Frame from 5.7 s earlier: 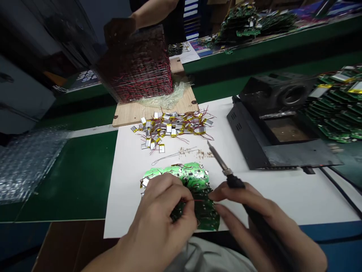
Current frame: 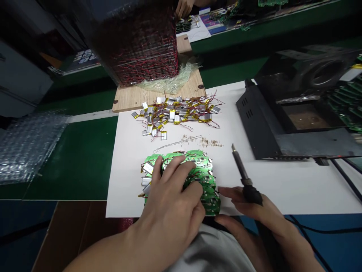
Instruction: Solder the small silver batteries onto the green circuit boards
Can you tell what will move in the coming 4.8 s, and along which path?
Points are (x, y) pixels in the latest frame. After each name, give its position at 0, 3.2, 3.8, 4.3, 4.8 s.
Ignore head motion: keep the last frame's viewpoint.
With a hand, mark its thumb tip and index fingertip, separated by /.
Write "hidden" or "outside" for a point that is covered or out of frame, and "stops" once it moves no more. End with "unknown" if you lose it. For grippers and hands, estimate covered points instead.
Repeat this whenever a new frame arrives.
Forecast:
black soldering iron: (252, 196) hidden (245, 171) (186, 153) (232, 150)
green circuit board panel with batteries: (184, 184) (91, 149) stops
left hand: (196, 194)/(198, 202) (141, 159)/(151, 154) (140, 159)/(150, 146) (158, 180)/(173, 189) (146, 166)/(150, 168)

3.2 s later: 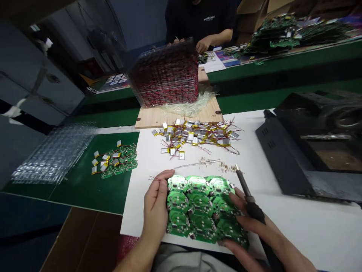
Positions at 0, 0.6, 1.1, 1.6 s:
black soldering iron: hidden (275, 207) (217, 182) (259, 183)
left hand: (163, 177)/(171, 173) (164, 178)/(173, 166) (185, 202)/(198, 215) (168, 185)/(172, 187)

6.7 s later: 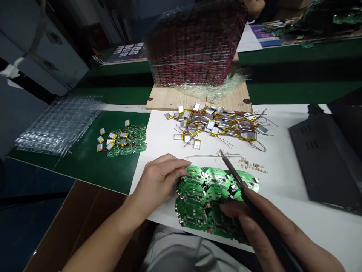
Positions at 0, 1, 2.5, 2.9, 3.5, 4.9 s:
black soldering iron: (253, 206) hidden hidden hidden (268, 230) (290, 227)
left hand: (183, 169)/(193, 167) (188, 171)/(192, 175) (186, 170)/(191, 178) (186, 171)/(190, 179) (189, 172)/(195, 175) (170, 143)/(162, 142)

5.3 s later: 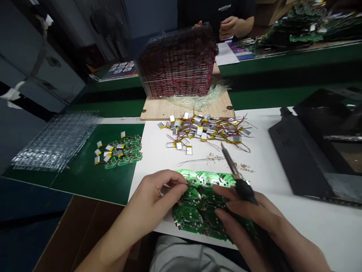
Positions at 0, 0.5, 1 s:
black soldering iron: (246, 193) (227, 187) (226, 191)
small silver battery: (162, 175) (170, 177) (170, 177)
left hand: (184, 186)/(188, 189) (193, 203)/(198, 212) (191, 207)/(195, 216)
right hand: (226, 211)/(225, 202) (203, 211)/(201, 208) (211, 205)/(210, 203)

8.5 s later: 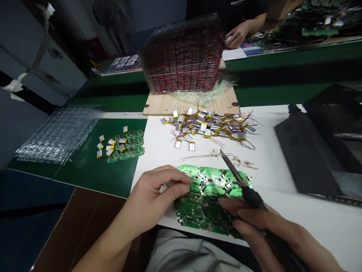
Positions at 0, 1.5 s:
left hand: (188, 187)/(194, 187) (194, 213)/(202, 223)

